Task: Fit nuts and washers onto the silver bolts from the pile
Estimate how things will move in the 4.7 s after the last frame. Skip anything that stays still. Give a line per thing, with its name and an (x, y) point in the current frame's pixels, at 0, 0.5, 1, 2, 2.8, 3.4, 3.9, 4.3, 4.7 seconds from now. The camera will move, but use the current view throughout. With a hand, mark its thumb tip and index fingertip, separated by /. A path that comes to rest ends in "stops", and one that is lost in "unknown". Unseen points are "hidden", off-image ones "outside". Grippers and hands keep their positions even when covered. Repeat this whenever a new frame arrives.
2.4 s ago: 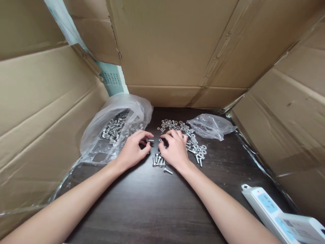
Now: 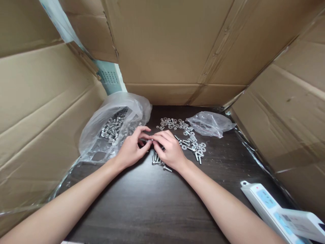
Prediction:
left hand: (151, 142)/(150, 132) (151, 142)/(151, 129) (153, 148)/(158, 136) (154, 146)/(158, 133) (155, 147)/(151, 149) (154, 146)/(152, 150) (152, 144)/(153, 144) stops
right hand: (154, 141)/(147, 140) (153, 141)/(150, 140) (155, 141)/(160, 152) (156, 142)/(158, 149) (156, 138)/(162, 149) (157, 140)/(163, 155) (158, 142)/(158, 145) (152, 143)/(161, 152) (151, 145)/(161, 149)

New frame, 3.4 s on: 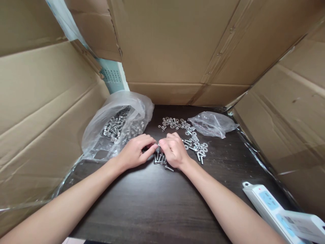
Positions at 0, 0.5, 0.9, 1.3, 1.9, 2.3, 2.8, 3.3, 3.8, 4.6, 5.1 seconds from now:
left hand: (157, 146)/(154, 149) (154, 143)/(155, 143) (154, 143)/(154, 146) (154, 144)/(156, 145) (153, 143)/(155, 145) (154, 143)/(155, 144) (154, 144)/(158, 140) stops
right hand: (159, 139)/(166, 154) (160, 141)/(161, 145) (154, 142)/(163, 151) (153, 144)/(163, 149) (152, 146)/(162, 149) (155, 141)/(162, 147) (159, 140)/(162, 147) stops

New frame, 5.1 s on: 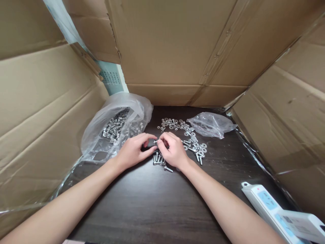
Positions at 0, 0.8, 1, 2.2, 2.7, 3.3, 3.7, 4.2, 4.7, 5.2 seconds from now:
right hand: (159, 140)/(161, 145) (158, 140)/(161, 146) (158, 140)/(161, 146) (159, 141)/(161, 146) (158, 140)/(161, 147) (157, 144)/(166, 152) stops

